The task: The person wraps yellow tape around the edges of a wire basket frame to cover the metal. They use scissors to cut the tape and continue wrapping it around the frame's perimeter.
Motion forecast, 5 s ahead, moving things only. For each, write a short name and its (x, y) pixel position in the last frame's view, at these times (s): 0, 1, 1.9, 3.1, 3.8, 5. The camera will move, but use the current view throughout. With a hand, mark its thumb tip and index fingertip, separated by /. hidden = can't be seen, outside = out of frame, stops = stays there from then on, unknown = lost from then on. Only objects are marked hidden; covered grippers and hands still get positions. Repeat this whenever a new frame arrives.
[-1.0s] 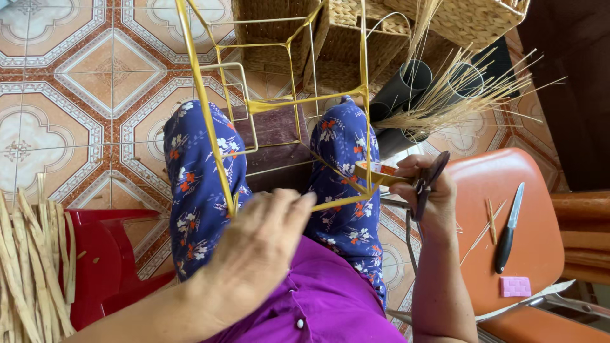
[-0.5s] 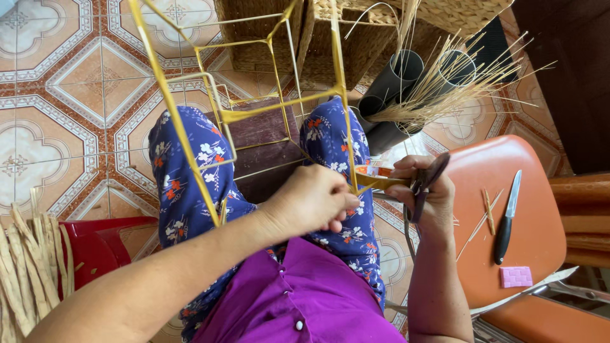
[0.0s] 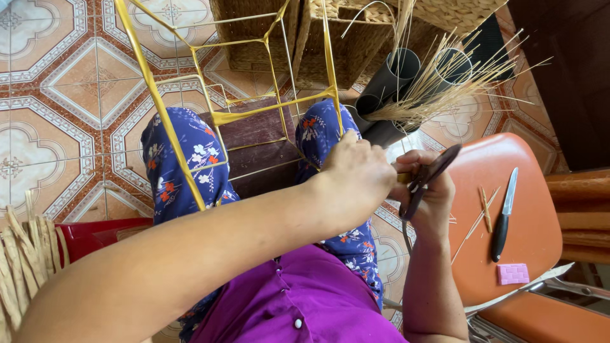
wire basket frame with yellow tape: (245, 105) (237, 104) (210, 96) (202, 94) (204, 96) (224, 98)
roll of yellow tape: (404, 177) (401, 173) (4, 121) (207, 201) (235, 151) (332, 111)
black-handled scissors: (427, 178) (371, 240) (398, 149) (314, 85) (305, 113) (353, 108)
left hand: (372, 186)/(371, 180) (377, 173)/(376, 169) (48, 183)/(43, 175) (185, 260)/(190, 238) (169, 151)/(147, 131) (180, 148)/(154, 136)
right hand: (385, 187)/(405, 158) (356, 257)/(352, 243) (335, 152)/(349, 140) (279, 124)/(284, 107) (269, 147)/(269, 116) (326, 120)/(332, 93)

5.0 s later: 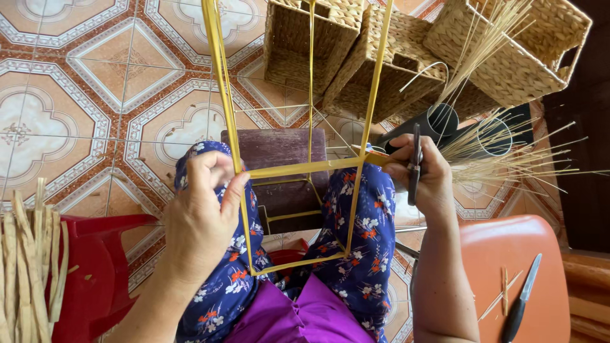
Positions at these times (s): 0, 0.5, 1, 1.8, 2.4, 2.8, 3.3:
wire basket frame with yellow tape: (300, 133) (303, 129) (295, 123) (312, 143) (278, 139) (271, 142) (264, 143)
roll of yellow tape: (393, 160) (393, 162) (392, 166) (330, 169) (261, 183) (312, 196) (390, 143)
black-handled scissors: (416, 164) (422, 161) (419, 156) (338, 155) (260, 164) (346, 183) (409, 128)
left hand: (245, 174)/(223, 158) (263, 177)/(265, 171) (350, 160)/(347, 159) (281, 169)/(270, 174) (222, 183)/(225, 178) (209, 195)/(213, 190) (200, 194)/(208, 193)
right hand: (384, 167)/(396, 143) (384, 168)/(399, 144) (383, 166)/(394, 143) (312, 182)/(328, 132) (249, 190)/(254, 149) (328, 212)/(314, 172) (384, 148)/(394, 119)

